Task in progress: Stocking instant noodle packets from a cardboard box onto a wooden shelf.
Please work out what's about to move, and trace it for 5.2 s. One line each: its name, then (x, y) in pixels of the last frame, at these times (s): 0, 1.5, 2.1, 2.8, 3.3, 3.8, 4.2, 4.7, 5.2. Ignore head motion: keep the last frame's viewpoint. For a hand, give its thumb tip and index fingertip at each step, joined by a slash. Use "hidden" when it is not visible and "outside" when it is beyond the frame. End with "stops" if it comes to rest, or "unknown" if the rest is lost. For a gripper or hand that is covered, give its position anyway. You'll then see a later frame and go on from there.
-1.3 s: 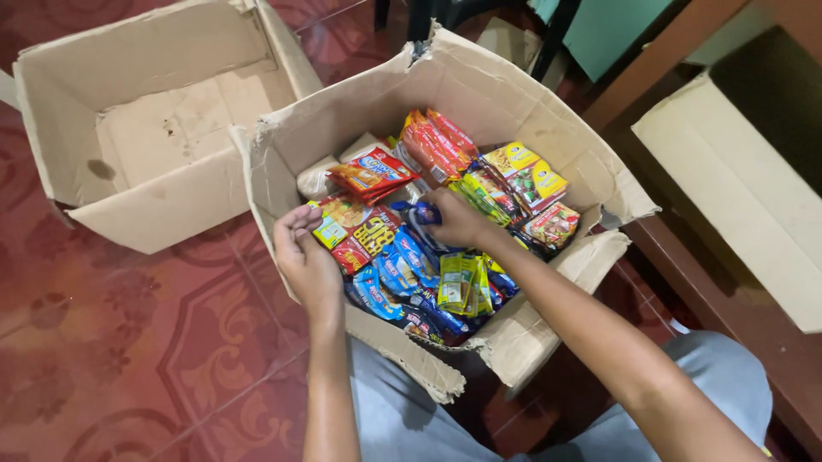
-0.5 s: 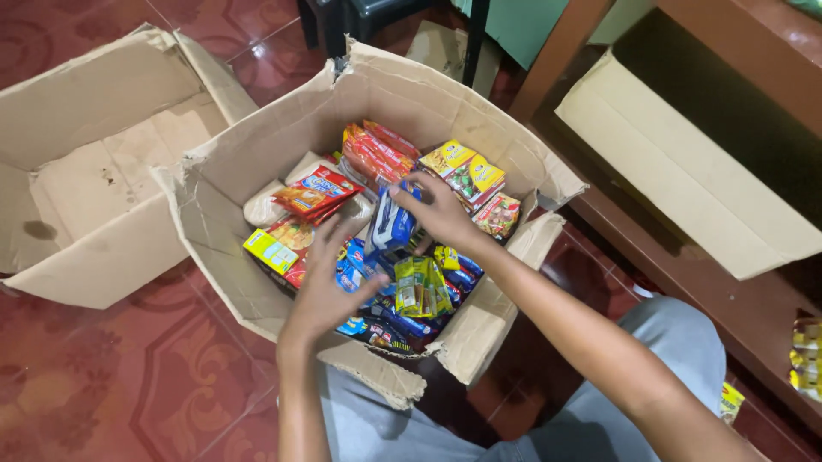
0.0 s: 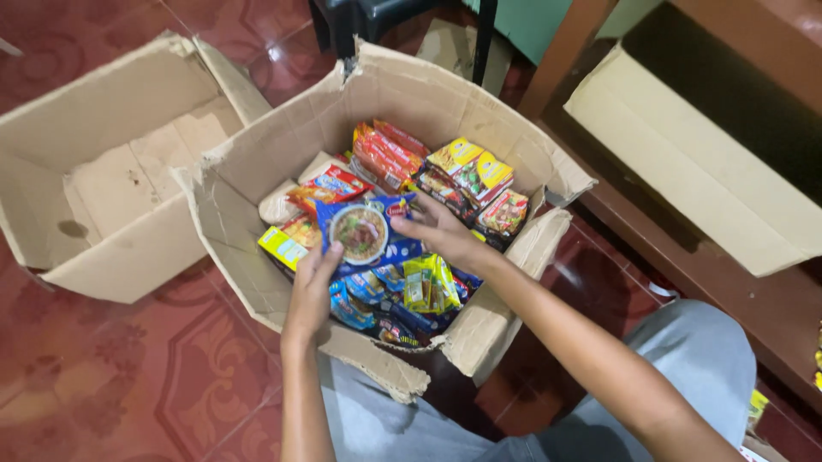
blue Lucky Me noodle packet: (366, 232) outside outside outside outside hidden hidden hidden hidden
left hand: (340, 244)/(354, 230) outside outside outside outside (727, 203)/(756, 140) (400, 227)/(396, 203) (370, 250)/(373, 231) (353, 257)/(356, 245)
right hand: (397, 219)/(391, 203) outside outside outside outside outside (478, 244)/(470, 234) (452, 298)/(461, 281) (444, 305)/(453, 282)

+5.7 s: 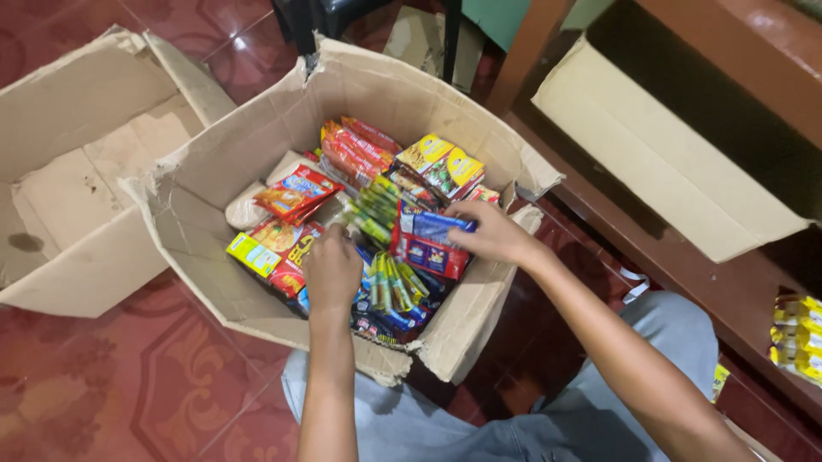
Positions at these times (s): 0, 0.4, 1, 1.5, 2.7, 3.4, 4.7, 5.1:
red and blue Ho-Mi noodle packet: (433, 241) (407, 226) (433, 225) (427, 241) (439, 263) stops
blue Lucky Me noodle packet: hidden hidden hidden (363, 262) (380, 252) (417, 220) (584, 202) outside
left hand: (344, 237)/(344, 236) (356, 217)/(375, 240) (379, 229)/(382, 218) (349, 255)/(351, 251) (347, 229)/(345, 231) (375, 221)/(408, 220) (547, 192)/(547, 188) outside
right hand: (450, 241)/(447, 224) (437, 252)/(428, 226) (457, 227)/(449, 195) (440, 238)/(442, 215) (436, 243)/(432, 212) (446, 252)/(435, 247) (654, 190)/(633, 180) outside

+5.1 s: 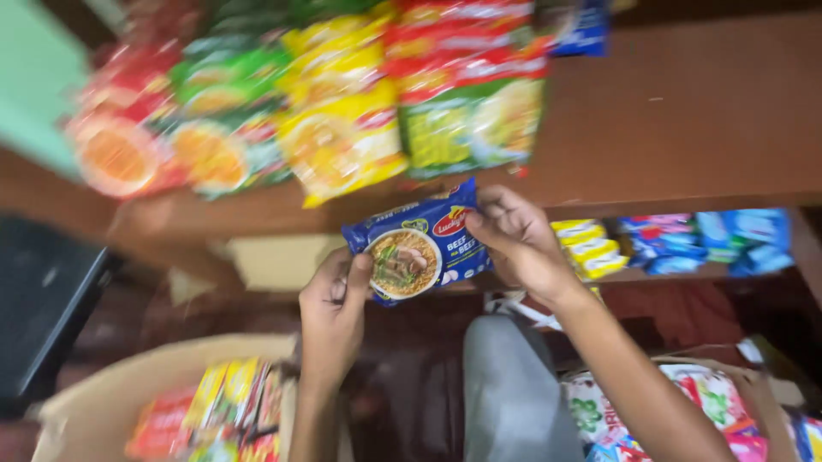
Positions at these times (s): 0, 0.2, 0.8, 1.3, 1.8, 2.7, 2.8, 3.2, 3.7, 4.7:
blue Lucky Me noodle packet: (417, 246) (516, 180) (582, 40) (557, 45) (575, 36) stops
blue Lucky Me noodle packet: hidden hidden hidden hidden hidden hidden hidden outside (248, 446) outside
left hand: (366, 261)/(377, 258) (458, 191)/(463, 191) (609, 122)/(589, 70) (590, 108)/(560, 70) (572, 179)/(564, 125) outside/(235, 445) outside/(240, 442) outside outside outside
right hand: (470, 218)/(460, 204) (575, 162)/(565, 151) (622, 34)/(622, 31) (584, 56)/(592, 38) (631, 43)/(667, 29) outside (257, 460)/outside (260, 460)/(251, 455) outside/(262, 446) outside

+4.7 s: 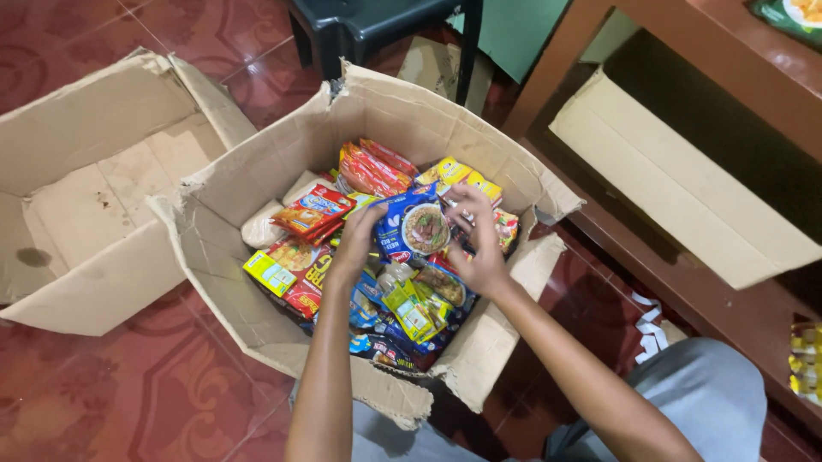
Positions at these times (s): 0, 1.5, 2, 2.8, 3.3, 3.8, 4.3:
blue Lucky Me noodle packet: (414, 227) (400, 224) (421, 233) outside outside outside outside
left hand: (381, 206)/(392, 213) (377, 235)/(372, 210) (385, 228)/(388, 222) outside outside outside outside
right hand: (448, 247)/(444, 218) (478, 201)/(478, 197) (455, 221)/(440, 232) outside outside outside outside

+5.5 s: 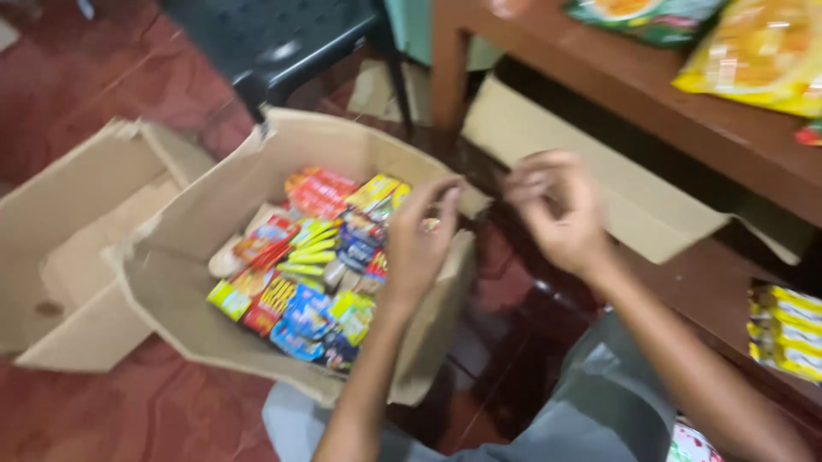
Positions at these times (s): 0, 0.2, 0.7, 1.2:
bunch of yellow-green sachets: (311, 248) (311, 248) (265, 248) (277, 247)
left hand: (455, 195)/(457, 184) (340, 227)/(342, 220) (303, 249)/(303, 242) (281, 251)/(280, 248)
right hand: (522, 192)/(527, 171) (401, 232)/(392, 211) (356, 273)/(354, 243) (352, 276)/(345, 253)

